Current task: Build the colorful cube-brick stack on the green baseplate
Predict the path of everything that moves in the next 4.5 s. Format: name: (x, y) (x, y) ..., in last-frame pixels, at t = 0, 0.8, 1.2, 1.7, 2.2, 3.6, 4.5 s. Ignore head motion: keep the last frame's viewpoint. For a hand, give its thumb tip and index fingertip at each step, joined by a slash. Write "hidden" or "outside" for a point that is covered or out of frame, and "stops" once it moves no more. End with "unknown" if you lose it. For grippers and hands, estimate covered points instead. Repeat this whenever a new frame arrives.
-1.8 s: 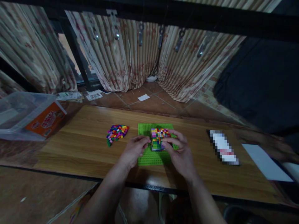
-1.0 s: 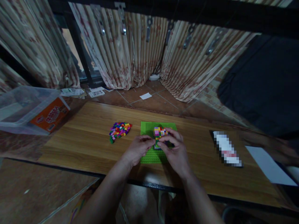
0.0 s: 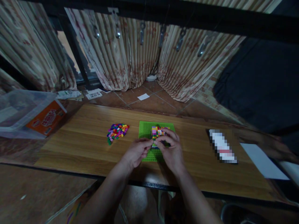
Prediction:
left hand: (156, 142)/(150, 145) (147, 140)/(151, 141) (152, 141)/(155, 140) (154, 141)/(156, 141) (155, 140)/(150, 145) stops
right hand: (156, 141)/(156, 142) (156, 143)/(152, 139) (151, 146)/(148, 142) (151, 146)/(148, 143) (155, 143)/(152, 141) (158, 142)/(157, 141) (158, 142)/(156, 142)

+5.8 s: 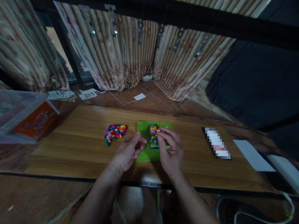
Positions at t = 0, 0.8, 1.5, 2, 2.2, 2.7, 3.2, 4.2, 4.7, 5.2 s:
left hand: (142, 132)/(146, 142) (145, 133)/(150, 145) (149, 137)/(150, 143) stops
right hand: (160, 138)/(156, 134) (163, 140)/(161, 138) (163, 142)/(160, 139) (173, 137)/(174, 135) (171, 138)/(172, 136) (167, 140)/(164, 137) (160, 144)/(158, 143) (160, 142)/(160, 141) (161, 140)/(160, 140) (158, 140)/(159, 142)

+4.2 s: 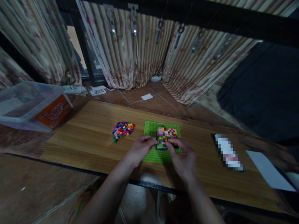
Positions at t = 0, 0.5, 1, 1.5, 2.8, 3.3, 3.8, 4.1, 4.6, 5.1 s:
small yellow brick: hidden hidden hidden (144, 145) hidden hidden hidden hidden hidden (151, 145)
left hand: (157, 139)/(158, 144) (157, 139)/(158, 145) (157, 139)/(158, 145) (144, 128)/(153, 132) (152, 137)/(154, 138) (154, 137)/(155, 138) (154, 137)/(155, 138) (155, 137)/(155, 139) (151, 133)/(154, 136) (142, 125)/(159, 130)
right hand: (168, 143)/(167, 142) (169, 142)/(168, 142) (166, 141)/(166, 143) (171, 140)/(170, 140) (172, 145)/(170, 142) (169, 145)/(166, 141) (173, 142)/(171, 140) (168, 140)/(167, 141) (167, 141)/(166, 143) (154, 148)/(152, 143)

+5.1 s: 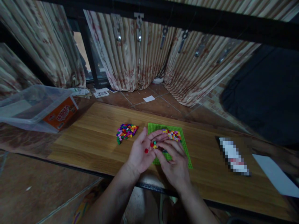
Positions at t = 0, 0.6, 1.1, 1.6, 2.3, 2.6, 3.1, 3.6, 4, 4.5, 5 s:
small yellow brick: (155, 147) (174, 141) (165, 145) hidden hidden hidden hidden hidden hidden hidden hidden
small red brick: (152, 145) hidden hidden hidden hidden hidden hidden (153, 146) (154, 148) (166, 144) (170, 145)
left hand: (146, 127)/(162, 132) (152, 137)/(153, 138) (161, 144)/(161, 147) (164, 146)/(160, 151) (163, 147)/(162, 150) (163, 147)/(162, 150) (162, 146)/(161, 151) (147, 128)/(160, 133) (146, 127)/(162, 132) (148, 129)/(162, 132) (162, 143)/(159, 145)
right hand: (158, 150)/(156, 146) (175, 144)/(174, 142) (169, 148)/(168, 146) (166, 147)/(166, 146) (167, 147)/(165, 147) (166, 147)/(165, 147) (166, 148)/(165, 147) (168, 149)/(165, 145) (157, 150)/(155, 142) (167, 145)/(165, 143) (173, 149)/(168, 146)

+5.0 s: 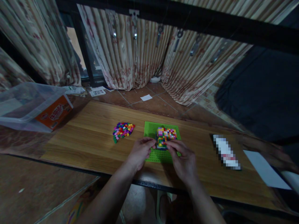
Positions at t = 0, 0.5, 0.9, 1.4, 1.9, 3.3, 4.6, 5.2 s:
left hand: (158, 141)/(155, 143) (161, 142)/(158, 145) (163, 143)/(160, 145) (162, 143)/(160, 145) (162, 143)/(160, 145) (150, 132)/(153, 135) (162, 143)/(161, 144) (161, 142)/(160, 144)

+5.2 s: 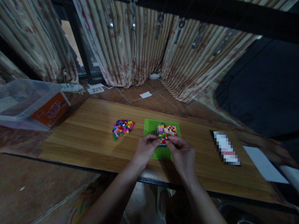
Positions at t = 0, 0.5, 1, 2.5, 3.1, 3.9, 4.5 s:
left hand: (162, 139)/(161, 141) (161, 137)/(159, 139) (144, 124)/(159, 127) (165, 139)/(159, 133) (165, 138)/(158, 131) (159, 143)/(155, 129) (154, 141)/(155, 128)
right hand: (167, 141)/(168, 138) (168, 140)/(171, 137) (155, 143)/(151, 138) (167, 141)/(165, 135) (175, 142)/(175, 135) (176, 144)/(173, 126) (175, 141)/(171, 124)

